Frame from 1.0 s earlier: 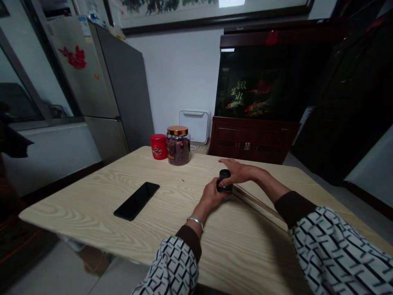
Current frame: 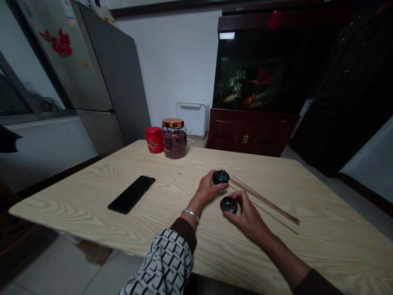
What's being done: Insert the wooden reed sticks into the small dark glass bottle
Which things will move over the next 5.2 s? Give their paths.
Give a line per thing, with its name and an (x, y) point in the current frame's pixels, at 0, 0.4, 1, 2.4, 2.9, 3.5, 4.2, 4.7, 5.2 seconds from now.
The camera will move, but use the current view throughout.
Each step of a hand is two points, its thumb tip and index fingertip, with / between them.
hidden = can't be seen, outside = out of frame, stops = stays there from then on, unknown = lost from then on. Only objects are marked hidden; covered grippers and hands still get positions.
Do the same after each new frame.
wooden reed stick: hidden (262, 200) (264, 155) (227, 152) stops
wooden reed stick: hidden hidden hidden (257, 193) (257, 187) (265, 152) (239, 151) stops
right hand: (226, 212)/(232, 198) (259, 203)/(257, 205) (261, 160)/(262, 159) (256, 192)/(255, 191) (256, 184)/(257, 186) (259, 154)/(261, 156) (246, 178)/(246, 180) (253, 194)/(251, 194) (252, 186)/(251, 187)

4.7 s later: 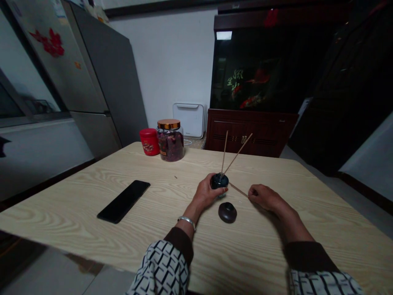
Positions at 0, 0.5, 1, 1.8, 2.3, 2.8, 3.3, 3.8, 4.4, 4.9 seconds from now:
wooden reed stick: (255, 202) (255, 194) (268, 159) (237, 153) stops
wooden reed stick: hidden hidden hidden hidden (256, 202) (255, 191) (268, 150) (235, 154) stops
wooden reed stick: hidden hidden hidden hidden hidden hidden hidden hidden (257, 205) (257, 192)
right hand: (253, 197)/(251, 198) (252, 189)/(250, 190) (269, 158)/(271, 157) (233, 163)/(233, 164) (253, 200)/(250, 198) (253, 189)/(254, 192) (259, 154)/(263, 156) (232, 161)/(234, 161) (256, 203)/(254, 202) (256, 190)/(256, 192)

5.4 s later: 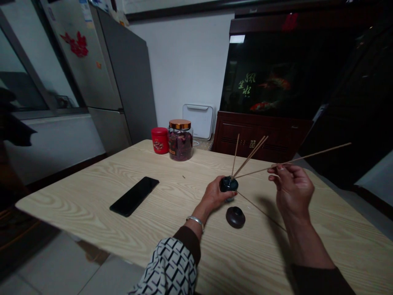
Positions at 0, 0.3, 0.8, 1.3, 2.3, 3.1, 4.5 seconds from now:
wooden reed stick: (291, 161) (273, 153) (249, 148) stops
wooden reed stick: (265, 214) (265, 214) (265, 214) (266, 215) (273, 155) (241, 158) (250, 151)
left hand: (236, 194)/(230, 179) (237, 194)/(230, 179) (237, 194)/(230, 179) (236, 194)/(229, 179) (237, 194)/(229, 179) (236, 195)/(229, 179) (223, 192)/(226, 185)
right hand: (278, 166)/(282, 168) (258, 161)/(261, 162) (242, 176)/(244, 179) (265, 212)/(265, 213) (265, 159)/(266, 157) (235, 171)/(236, 173) (240, 189)/(244, 183)

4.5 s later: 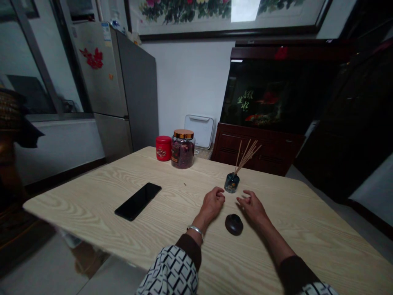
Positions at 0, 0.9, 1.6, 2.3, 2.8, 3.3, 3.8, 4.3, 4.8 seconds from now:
dark round bottle cap: (234, 224) (234, 224) (234, 224) (234, 224) (234, 224) (234, 224) (234, 224) (249, 186) (232, 182)
wooden reed stick: (238, 157) (238, 157) (238, 157) (238, 157) (238, 157) (264, 147) hidden hidden hidden
wooden reed stick: (244, 157) (244, 157) (244, 157) (244, 157) (244, 157) (266, 147) hidden hidden hidden
wooden reed stick: (249, 159) (249, 159) (249, 159) (249, 159) (249, 159) (270, 147) hidden hidden hidden
wooden reed stick: (247, 157) (247, 157) (247, 157) (247, 157) (247, 157) (269, 146) hidden hidden hidden
wooden reed stick: (246, 157) (246, 157) (246, 157) (246, 157) (246, 157) (268, 146) hidden hidden hidden
wooden reed stick: (247, 160) (247, 160) (247, 160) (247, 160) (247, 160) (267, 148) hidden hidden hidden
left hand: (223, 199)/(226, 192) (248, 164)/(242, 113) (229, 174)/(223, 138) (227, 186)/(222, 177) (236, 200)/(228, 182) (238, 204)/(231, 188) stops
right hand: (239, 197)/(242, 191) outside/(377, 115) (340, 187)/(325, 144) (239, 180)/(242, 173) (228, 186)/(229, 179) (259, 165)/(264, 173) (252, 217)/(251, 211) (244, 190)/(243, 178) (232, 184)/(237, 181)

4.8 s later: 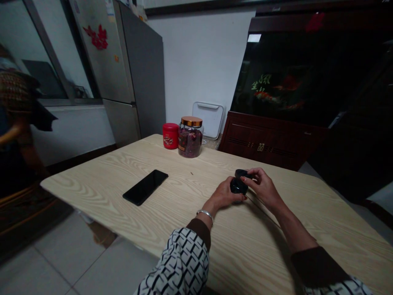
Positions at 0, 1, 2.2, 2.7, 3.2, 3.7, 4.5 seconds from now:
left hand: (247, 199)/(240, 182) (245, 199)/(240, 182) (246, 199)/(240, 182) (246, 199)/(240, 182) (244, 198)/(240, 184) (243, 193)/(232, 194) (241, 138)/(237, 181)
right hand: (243, 176)/(248, 174) (242, 175)/(237, 167) (238, 174)/(241, 160) (245, 167)/(244, 160) (239, 183)/(236, 172) (273, 182)/(274, 194) (372, 156)/(343, 199)

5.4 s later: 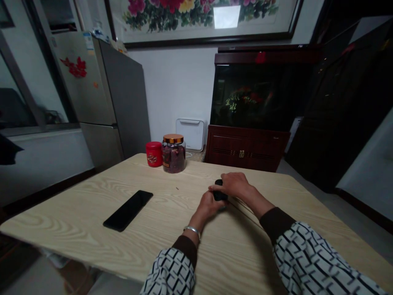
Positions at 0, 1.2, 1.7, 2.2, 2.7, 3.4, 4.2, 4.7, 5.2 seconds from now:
dark round bottle cap: (219, 184) (221, 182) (240, 204) (231, 218) stops
wooden reed stick: hidden hidden hidden hidden hidden (253, 167) (236, 167) stops
wooden reed stick: hidden hidden hidden hidden hidden hidden hidden (255, 205) (254, 195)
right hand: (212, 185)/(224, 182) (219, 190)/(216, 180) (235, 206)/(242, 199) (244, 209)/(245, 206) (250, 206)/(250, 210) (247, 168)/(249, 166) (251, 200)/(251, 202) (250, 203)/(249, 203) (254, 192)/(255, 195)

